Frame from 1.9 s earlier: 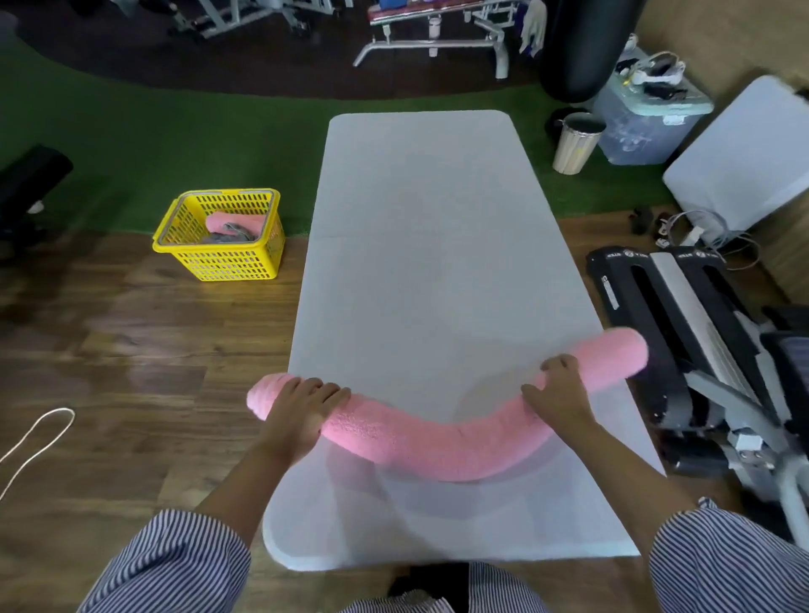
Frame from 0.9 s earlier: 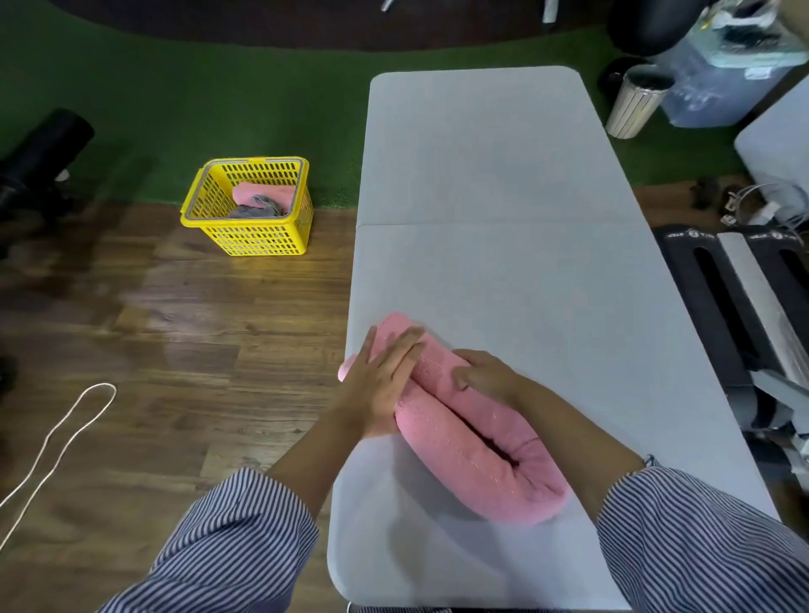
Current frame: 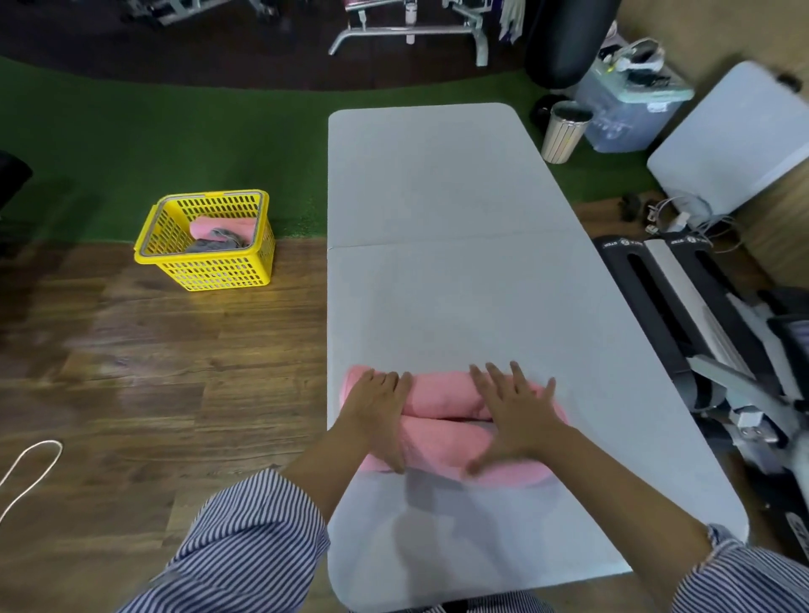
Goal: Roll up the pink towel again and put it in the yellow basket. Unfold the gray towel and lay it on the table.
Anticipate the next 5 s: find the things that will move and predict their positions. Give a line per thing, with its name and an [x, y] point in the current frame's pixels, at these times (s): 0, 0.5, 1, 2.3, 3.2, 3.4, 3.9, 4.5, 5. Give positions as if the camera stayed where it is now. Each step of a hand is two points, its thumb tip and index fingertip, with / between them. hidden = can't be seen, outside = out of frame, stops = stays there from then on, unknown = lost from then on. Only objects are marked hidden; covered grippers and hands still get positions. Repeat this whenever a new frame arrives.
pink towel: [445, 427] [433, 463] [313, 493] outside [97, 110] [142, 139] [199, 207] [188, 209] [188, 209]
left hand: [404, 464]/[408, 373] [398, 487]/[423, 390] [318, 456]/[335, 383] [67, 251]/[63, 205] [119, 185]/[132, 164] [161, 198]/[166, 176] [212, 228]/[208, 210] [220, 241]/[224, 233] [213, 226]/[207, 225]
right hand: [465, 471]/[475, 366] [483, 475]/[463, 386] [400, 449]/[375, 383] [129, 243]/[107, 195] [150, 177]/[176, 166] [189, 189]/[203, 172] [235, 227]/[238, 208] [217, 239]/[231, 235] [222, 210]/[226, 218]

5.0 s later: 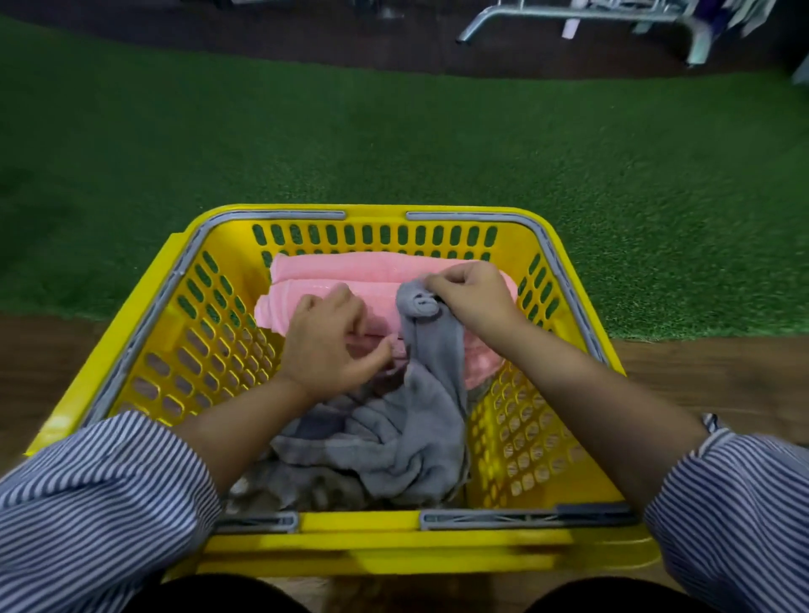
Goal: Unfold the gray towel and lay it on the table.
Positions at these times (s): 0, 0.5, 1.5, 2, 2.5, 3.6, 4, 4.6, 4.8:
gray towel: [398, 417] [365, 411] hidden hidden hidden hidden hidden hidden hidden
left hand: [392, 335]/[364, 327] [337, 259]/[351, 253] unknown
right hand: [424, 274]/[439, 306] [400, 305]/[401, 309] unknown

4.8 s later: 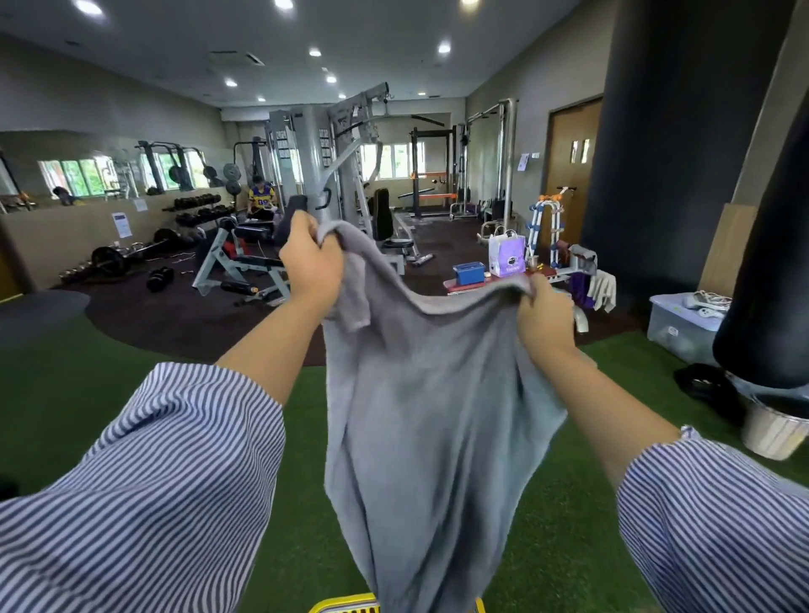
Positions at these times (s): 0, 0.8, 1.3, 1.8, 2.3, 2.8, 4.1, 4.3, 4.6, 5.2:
gray towel: [430, 436] [719, 491] outside [736, 354] [724, 324] [757, 295] outside outside outside outside
left hand: [316, 234]/[318, 237] [691, 295]/[706, 297] outside [703, 244]/[713, 243] [666, 223]/[676, 222] [662, 191]/[665, 187] outside outside outside unknown
right hand: [536, 296]/[529, 296] outside outside outside outside outside outside outside outside unknown

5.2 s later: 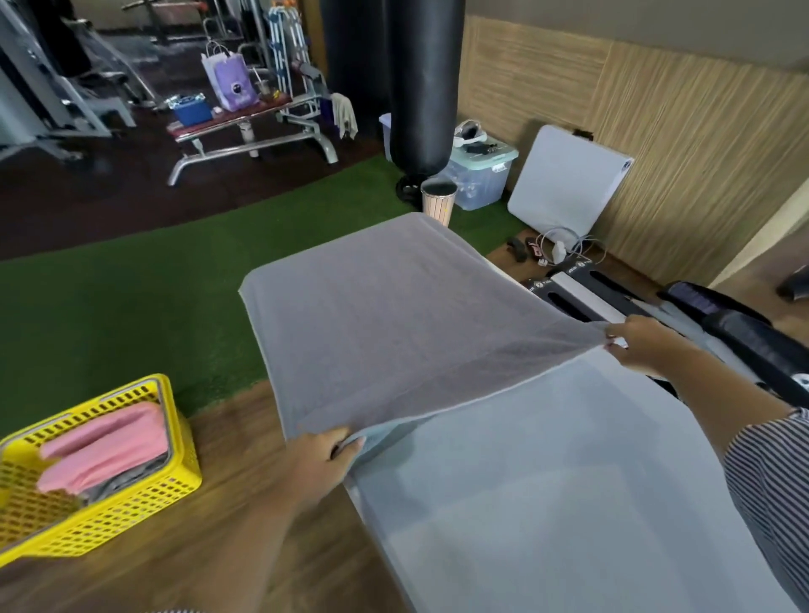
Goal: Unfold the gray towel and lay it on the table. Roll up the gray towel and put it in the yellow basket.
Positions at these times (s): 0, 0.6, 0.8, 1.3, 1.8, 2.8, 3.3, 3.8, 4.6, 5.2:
gray towel: [398, 322] [443, 388] [479, 404] [598, 483] [618, 488] [633, 505] [644, 493] [650, 498] [654, 501] [653, 508]
left hand: [362, 434]/[348, 456] [424, 562]/[400, 589] [489, 608]/outside outside outside outside outside outside outside outside
right hand: [609, 344]/[605, 339] [746, 420]/[712, 403] [781, 419]/[751, 402] outside outside outside outside outside outside outside

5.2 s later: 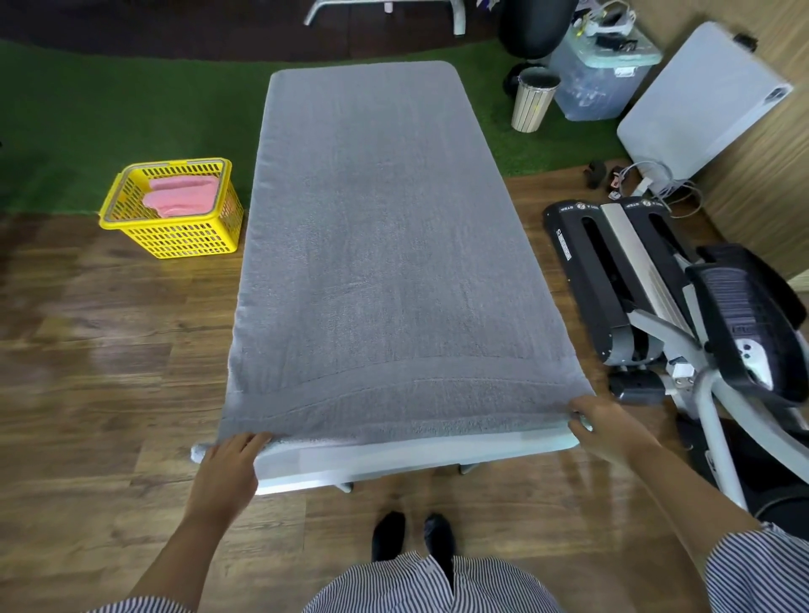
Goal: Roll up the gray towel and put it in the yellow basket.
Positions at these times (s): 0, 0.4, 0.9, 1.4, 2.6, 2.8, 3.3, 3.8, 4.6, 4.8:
left hand: [229, 480]/[260, 446] [260, 452]/[260, 442] [227, 471]/[253, 445] [266, 454]/[269, 436] [248, 461]/[277, 431] [256, 440]/[268, 425] [264, 441]/[265, 435] [257, 439]/[268, 421] [264, 439]/[272, 429] [260, 437]/[264, 429]
right hand: [572, 421]/[571, 423] [580, 426]/[573, 418] [573, 418]/[572, 416] [580, 433]/[567, 412] [561, 421]/[556, 412] [568, 420]/[562, 404] [567, 426]/[558, 409] [568, 419]/[558, 404] [562, 411]/[557, 400] [566, 413]/[559, 407]

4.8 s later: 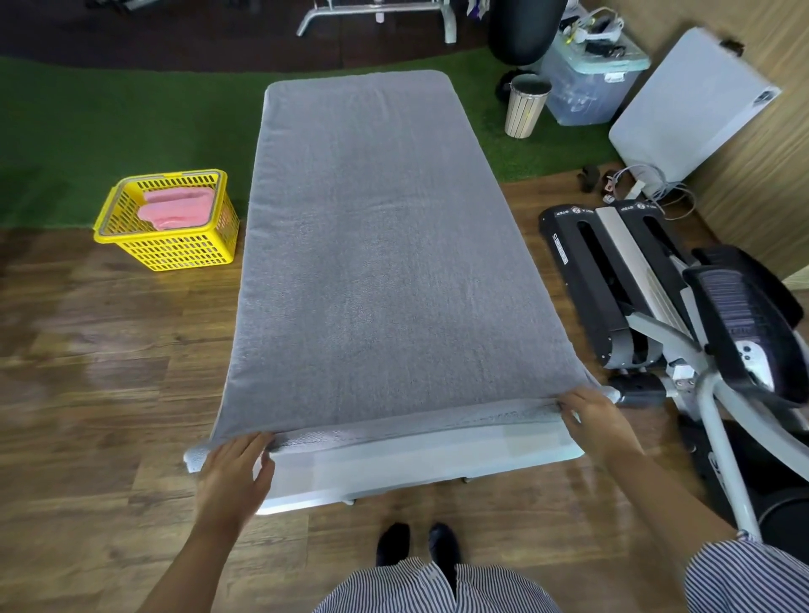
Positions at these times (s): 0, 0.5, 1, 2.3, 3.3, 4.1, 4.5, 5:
gray towel: [377, 250] [379, 254] [377, 251] [378, 256] [379, 264] [378, 263] [378, 260] [381, 267]
left hand: [263, 456]/[267, 447] [268, 459]/[271, 466] [256, 462]/[259, 446] [245, 464]/[249, 458] [254, 470]/[260, 469] [264, 456]/[270, 455] [272, 451]/[271, 437] [270, 451]/[275, 436]
right hand: [572, 422]/[565, 416] [570, 423]/[567, 424] [573, 423]/[562, 409] [577, 433]/[566, 419] [570, 427]/[572, 435] [569, 419]/[569, 425] [564, 422]/[555, 404] [559, 421]/[554, 409]

